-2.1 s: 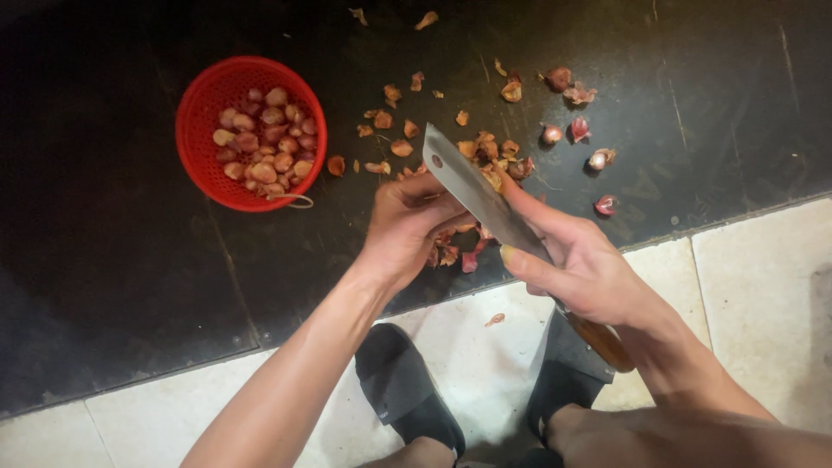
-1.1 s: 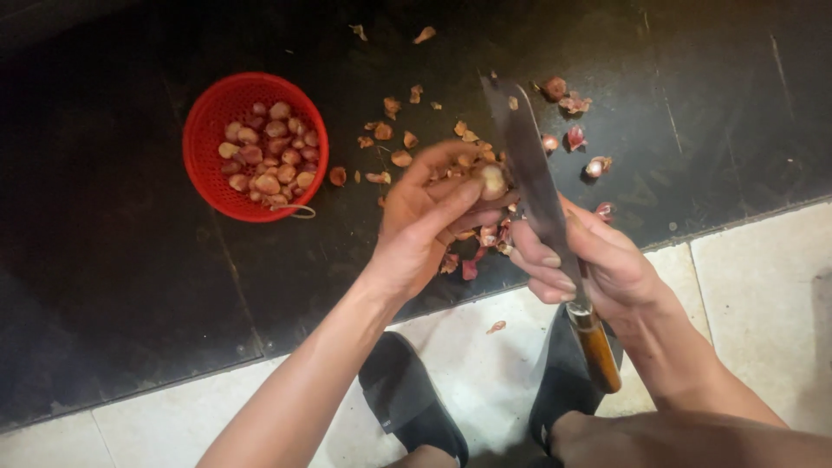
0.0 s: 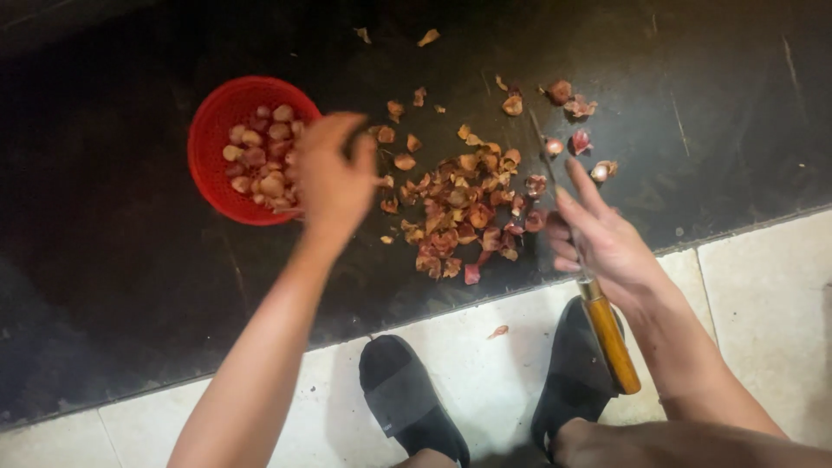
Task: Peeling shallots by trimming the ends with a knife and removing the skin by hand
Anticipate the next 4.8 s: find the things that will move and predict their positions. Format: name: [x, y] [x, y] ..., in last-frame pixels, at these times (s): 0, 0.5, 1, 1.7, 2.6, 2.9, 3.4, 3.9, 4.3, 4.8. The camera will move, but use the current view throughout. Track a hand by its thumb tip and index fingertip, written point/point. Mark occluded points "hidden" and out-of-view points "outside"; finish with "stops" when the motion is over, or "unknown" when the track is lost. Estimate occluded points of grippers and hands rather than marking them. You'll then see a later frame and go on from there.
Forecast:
knife with wooden handle: [576, 250] [613, 240] [543, 241] [489, 240] [517, 237] [533, 227] [514, 247] [511, 246] [506, 248] [519, 243]
small shallot: [553, 147] [557, 136] [492, 165] hidden [440, 172] [430, 175] [431, 186] [436, 185] stops
left hand: [364, 137]/[365, 118] [561, 154]/[563, 150] [483, 170]/[480, 150] [438, 194]/[442, 180] [468, 197]/[459, 149] [453, 194]/[449, 154] [459, 205]/[452, 169] [457, 210]/[456, 169] [458, 211]/[448, 177] [454, 210]/[458, 177]
right hand: [559, 192]/[572, 159] [603, 184]/[610, 155] [525, 221]/[523, 158] [467, 248]/[464, 172] [517, 229]/[466, 178] [531, 210]/[495, 187] [512, 240]/[489, 208] [512, 245]/[467, 170] [511, 254]/[463, 172] [521, 238]/[464, 186]

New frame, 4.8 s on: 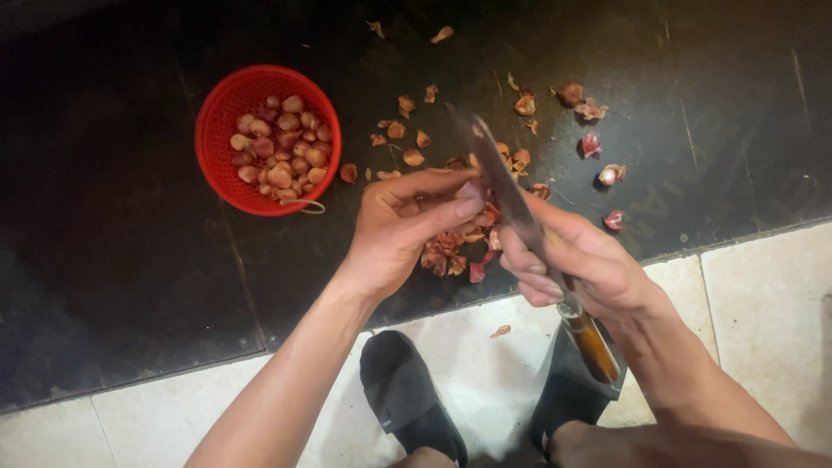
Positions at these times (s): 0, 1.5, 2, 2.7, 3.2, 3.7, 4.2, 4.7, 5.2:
left hand: [471, 211]/[475, 178] [482, 213]/[468, 173] [481, 214]/[473, 178] [476, 215]/[466, 180] [477, 213]/[468, 182] [480, 214]/[479, 192] [484, 209]/[481, 171] [476, 211]/[477, 177] [470, 211]/[460, 164]
right hand: [541, 242]/[481, 188] [546, 259]/[483, 184] [555, 245]/[485, 197] [547, 250]/[488, 183] [545, 264]/[482, 180] [559, 249]/[540, 269] [564, 236]/[502, 219] [557, 246]/[489, 215] [554, 245]/[492, 201]

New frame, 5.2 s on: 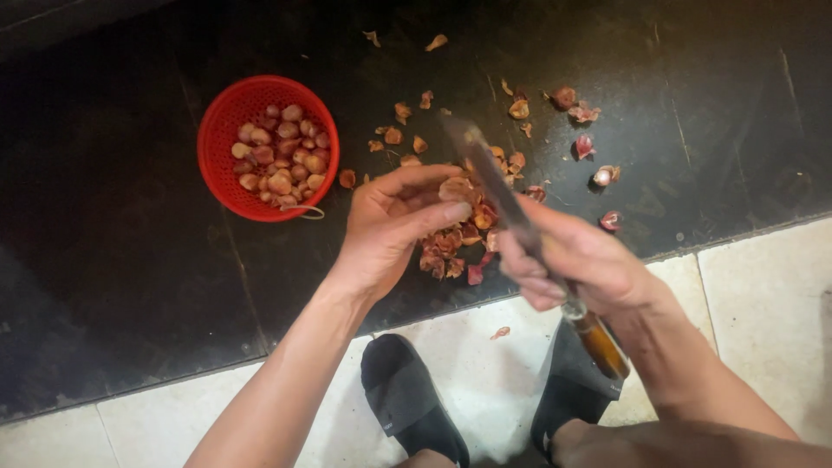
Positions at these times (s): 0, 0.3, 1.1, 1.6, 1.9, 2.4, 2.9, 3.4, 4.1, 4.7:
knife with wooden handle: [534, 247] [523, 254] [531, 248] [555, 239] [567, 244] [611, 220] [573, 240] [500, 250] [495, 237] [529, 234]
small shallot: [456, 192] [457, 199] [467, 204] [420, 175] hidden hidden hidden hidden hidden hidden
small shallot: [605, 175] [605, 175] [605, 175] [605, 175] [605, 175] [605, 175] [490, 182] hidden hidden [448, 183]
left hand: [464, 214]/[453, 169] [463, 219]/[457, 184] [479, 222]/[473, 175] [429, 181]/[426, 147] [305, 168]/[293, 145] [511, 183]/[514, 176] [499, 194]/[506, 174] [439, 181]/[443, 166] [450, 190]/[449, 178] [446, 184]/[470, 175]
right hand: [544, 246]/[484, 204] [533, 268]/[472, 187] [541, 239]/[479, 207] [552, 209]/[505, 186] [551, 206]/[528, 169] [612, 166]/[594, 144] [562, 196]/[545, 143] [476, 247]/[470, 168] [481, 246]/[473, 160] [544, 237]/[477, 191]

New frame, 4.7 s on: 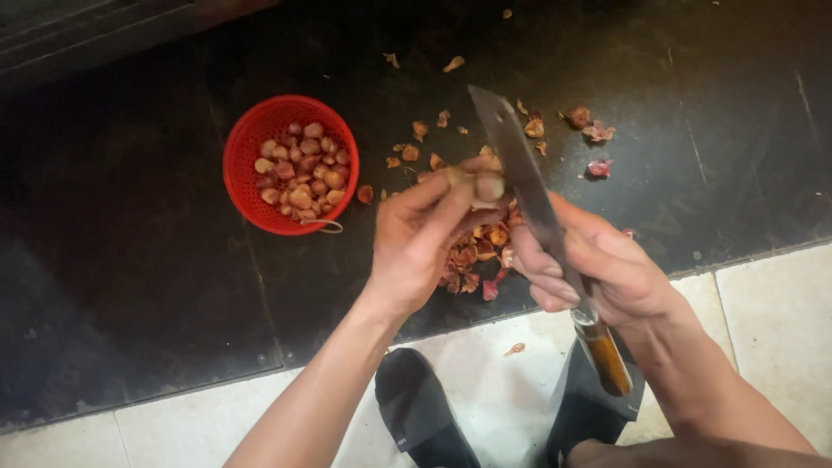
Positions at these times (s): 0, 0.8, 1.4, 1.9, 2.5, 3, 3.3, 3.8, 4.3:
knife with wooden handle: [551, 241] [560, 238] [544, 259] [559, 273] [700, 199] [708, 189] stops
small shallot: [489, 187] [453, 186] [448, 199] hidden hidden hidden hidden hidden hidden
pile of shallot skins: [480, 235] [480, 235] [480, 235] [480, 235] [480, 213] [478, 177] [478, 177] [460, 178] [443, 185]
left hand: [468, 193]/[491, 184] [448, 196]/[463, 168] [460, 208]/[450, 182] [325, 170]/[324, 155] [497, 311]/[522, 265] [445, 195]/[468, 174] [465, 179]/[463, 154] [378, 212]/[355, 179] [426, 188]/[423, 169]
right hand: [566, 243]/[498, 200] [560, 225]/[514, 193] [519, 226]/[503, 171] [530, 228]/[517, 197] [699, 162]/[789, 121] [620, 200]/[654, 167] [493, 231]/[523, 173] [544, 154]/[569, 113] [457, 188]/[448, 161]

